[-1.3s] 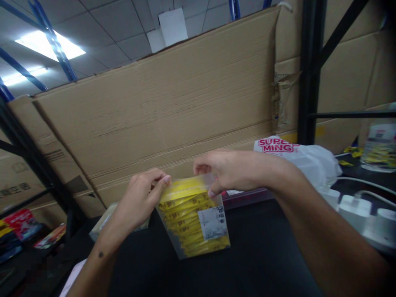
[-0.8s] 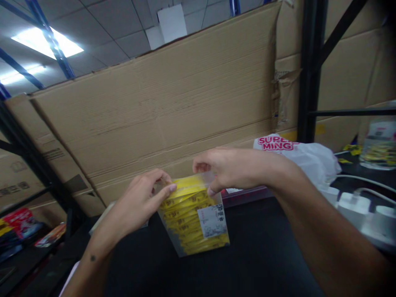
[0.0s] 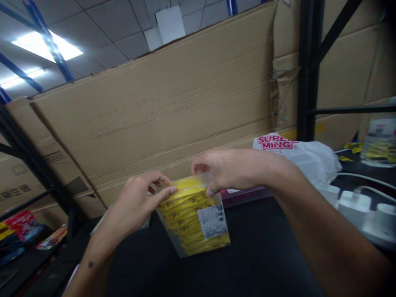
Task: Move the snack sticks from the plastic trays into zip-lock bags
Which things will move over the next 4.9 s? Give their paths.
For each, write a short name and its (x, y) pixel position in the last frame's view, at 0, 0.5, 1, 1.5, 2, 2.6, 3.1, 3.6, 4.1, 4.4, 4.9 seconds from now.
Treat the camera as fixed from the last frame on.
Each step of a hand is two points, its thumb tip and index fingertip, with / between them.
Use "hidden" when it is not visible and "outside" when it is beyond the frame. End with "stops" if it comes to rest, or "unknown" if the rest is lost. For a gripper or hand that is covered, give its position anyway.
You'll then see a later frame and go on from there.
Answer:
clear pack of yellow snack sticks: (194, 215) (193, 219) (191, 219) (190, 220) (190, 221) (190, 221) (191, 217) (194, 180) (182, 202) (180, 202) (164, 203)
clear zip-lock bag with white label: (246, 196) (246, 196) (246, 196) (246, 196) (246, 196) (246, 196) (246, 196) (246, 196) (228, 188) (233, 186) (207, 210)
bunch of red snack packets: hidden (242, 193) (242, 193) (242, 193) (242, 193) (242, 193) (242, 193) (242, 193) (227, 188) (232, 186) (206, 209)
left hand: (176, 188)/(173, 191) (168, 193)/(173, 193) (170, 196)/(173, 190) (172, 196)/(173, 191) (172, 195)/(174, 191) (173, 200)/(174, 195) (167, 183)/(167, 176) (159, 172)/(159, 165) (177, 217)/(183, 201) (178, 219)/(183, 206) (179, 211)/(186, 207)
right hand: (211, 194)/(198, 179) (200, 191)/(199, 186) (201, 191)/(197, 188) (201, 187)/(197, 188) (198, 189)/(198, 185) (199, 198)/(196, 185) (200, 204)/(188, 180) (206, 158)/(213, 164) (228, 186)/(229, 177) (235, 193)/(231, 180) (217, 228)/(206, 222)

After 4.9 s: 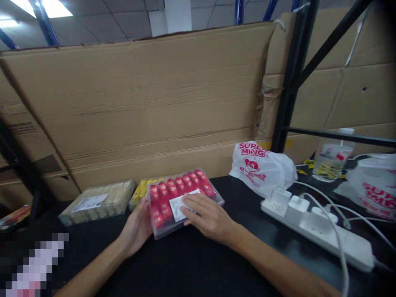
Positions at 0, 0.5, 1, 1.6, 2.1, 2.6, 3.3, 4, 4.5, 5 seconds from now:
clear zip-lock bag with white label: (183, 200) (165, 206) (164, 206) (164, 206) (163, 208) (169, 208) (159, 197) (163, 204) (166, 204) (169, 210)
bunch of red snack packets: (182, 199) (165, 205) (163, 205) (163, 207) (162, 208) (163, 209) (154, 197) (158, 203) (160, 203) (162, 209)
left hand: (157, 201)/(164, 198) (147, 204)/(144, 197) (145, 204)/(145, 197) stops
right hand: (190, 218)/(181, 212) (201, 194)/(199, 187) (201, 196)/(200, 188) (204, 193)/(200, 187) (204, 195)/(199, 187) (198, 206)/(199, 201) (204, 211)/(198, 193) (208, 221)/(198, 181) (207, 220)/(201, 175) (210, 185)/(206, 184)

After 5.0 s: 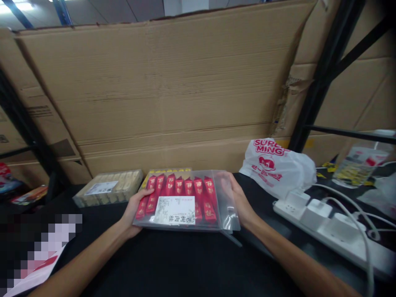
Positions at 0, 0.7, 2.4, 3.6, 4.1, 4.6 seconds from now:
clear zip-lock bag with white label: (184, 200) (189, 198) hidden hidden (128, 226) (116, 228)
bunch of red snack packets: (176, 199) (187, 196) (202, 221) (199, 219) (218, 217) (216, 218)
left hand: (157, 191)/(163, 191) (170, 177)/(169, 178) unknown
right hand: (223, 180)/(218, 179) (225, 190)/(221, 195) (230, 190)/(228, 192) (228, 190)/(228, 192) (237, 183)/(240, 191) (237, 183)/(239, 185)

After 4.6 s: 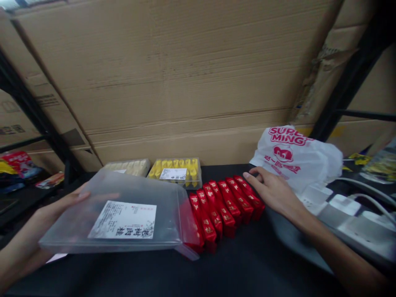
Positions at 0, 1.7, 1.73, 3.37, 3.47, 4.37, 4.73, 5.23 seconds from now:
clear zip-lock bag with white label: (123, 214) (167, 174) (168, 175) (210, 203) (206, 199) (161, 167) (176, 177) (196, 197)
red snack packet: hidden (215, 190) (224, 177) hidden hidden (130, 187) (139, 195) (145, 206)
red snack packet: hidden hidden hidden hidden hidden (200, 190) (214, 166) (158, 207)
left hand: (92, 197)/(104, 192) (137, 175)/(134, 165) (138, 176)/(135, 166) (157, 186)/(157, 168) (154, 184)/(153, 165) (130, 172)/(123, 159) (140, 176)/(136, 163) (149, 183)/(147, 165)
right hand: (245, 174)/(248, 176) (231, 187)/(233, 171) (231, 187)/(233, 171) unknown

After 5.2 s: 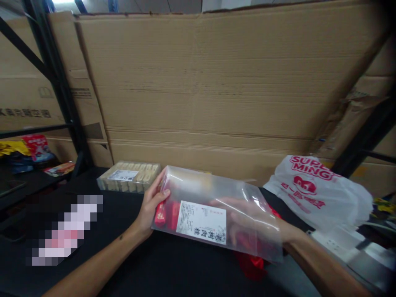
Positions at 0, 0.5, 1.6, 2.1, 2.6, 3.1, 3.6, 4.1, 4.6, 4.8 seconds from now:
clear zip-lock bag with white label: (217, 213) (223, 222) (173, 169) (177, 173) (180, 175) (186, 176) (199, 196) (219, 220) (237, 234) (194, 181)
red snack packet: (161, 212) (165, 215) (141, 180) (143, 184) (146, 185) (147, 189) (155, 203) (162, 213) (168, 227) (149, 196)
red snack packet: (177, 216) (193, 212) (144, 171) (146, 173) (149, 173) (151, 174) (161, 185) (171, 192) (179, 197) (154, 176)
red snack packet: hidden hidden hidden hidden (234, 219) (263, 183) (219, 198) (178, 211) (181, 229) (158, 195)
left hand: (171, 188)/(167, 169) (174, 194)/(171, 171) (150, 173)/(146, 163) (152, 175)/(146, 163) (156, 177)/(148, 164) (158, 178)/(153, 164) (168, 186)/(165, 169) (176, 196)/(173, 173) (185, 215)/(177, 174) (166, 183)/(159, 165)
right hand: (230, 216)/(214, 207) (214, 227)/(224, 224) (235, 198)/(241, 208) (231, 232)/(242, 240) (233, 224)/(237, 230) (275, 182)/(282, 186) (251, 201)/(238, 200) (242, 239)/(215, 233) (222, 229)/(204, 223) (246, 189)/(238, 194)

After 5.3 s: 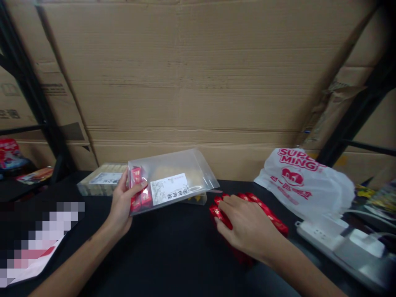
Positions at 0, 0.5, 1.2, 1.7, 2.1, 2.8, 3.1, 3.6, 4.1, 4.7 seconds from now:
clear zip-lock bag with white label: (171, 181) (173, 183) (190, 189) (200, 201) (220, 230) (237, 247) (225, 232) (170, 178) (182, 186) (198, 201)
red snack packet: (136, 198) (137, 199) (140, 207) (146, 216) (155, 237) (165, 247) (157, 239) (136, 203) (140, 211) (149, 220)
red snack packet: (137, 176) (140, 177) (146, 180) (154, 186) (164, 200) (174, 215) (164, 202) (134, 181) (141, 183) (154, 190)
red snack packet: (146, 196) (147, 197) (151, 206) (159, 215) (168, 239) (181, 253) (170, 241) (147, 200) (153, 208) (161, 219)
red snack packet: (222, 216) (227, 216) (225, 189) (204, 195) (187, 201) (193, 220) (179, 203) (144, 176) (154, 179) (166, 188)
red snack packet: hidden hidden hidden hidden hidden hidden hidden (221, 227) (259, 172) (217, 208)
left hand: (149, 183)/(139, 166) (151, 184)/(142, 168) (156, 191)/(146, 169) (163, 198)/(153, 169) (173, 217)/(161, 173) (187, 236)/(173, 179) (177, 219)/(163, 173) (152, 184)/(141, 170) (158, 192)/(145, 168) (168, 200)/(156, 174)
right hand: (218, 217)/(223, 218) (222, 217)/(222, 219) (236, 188)/(235, 182) (235, 189)/(211, 200) (228, 191)/(194, 205) (205, 227)/(200, 217) (220, 210)/(198, 208) (216, 222)/(225, 224) (267, 171)/(272, 174) (254, 175)/(232, 196)

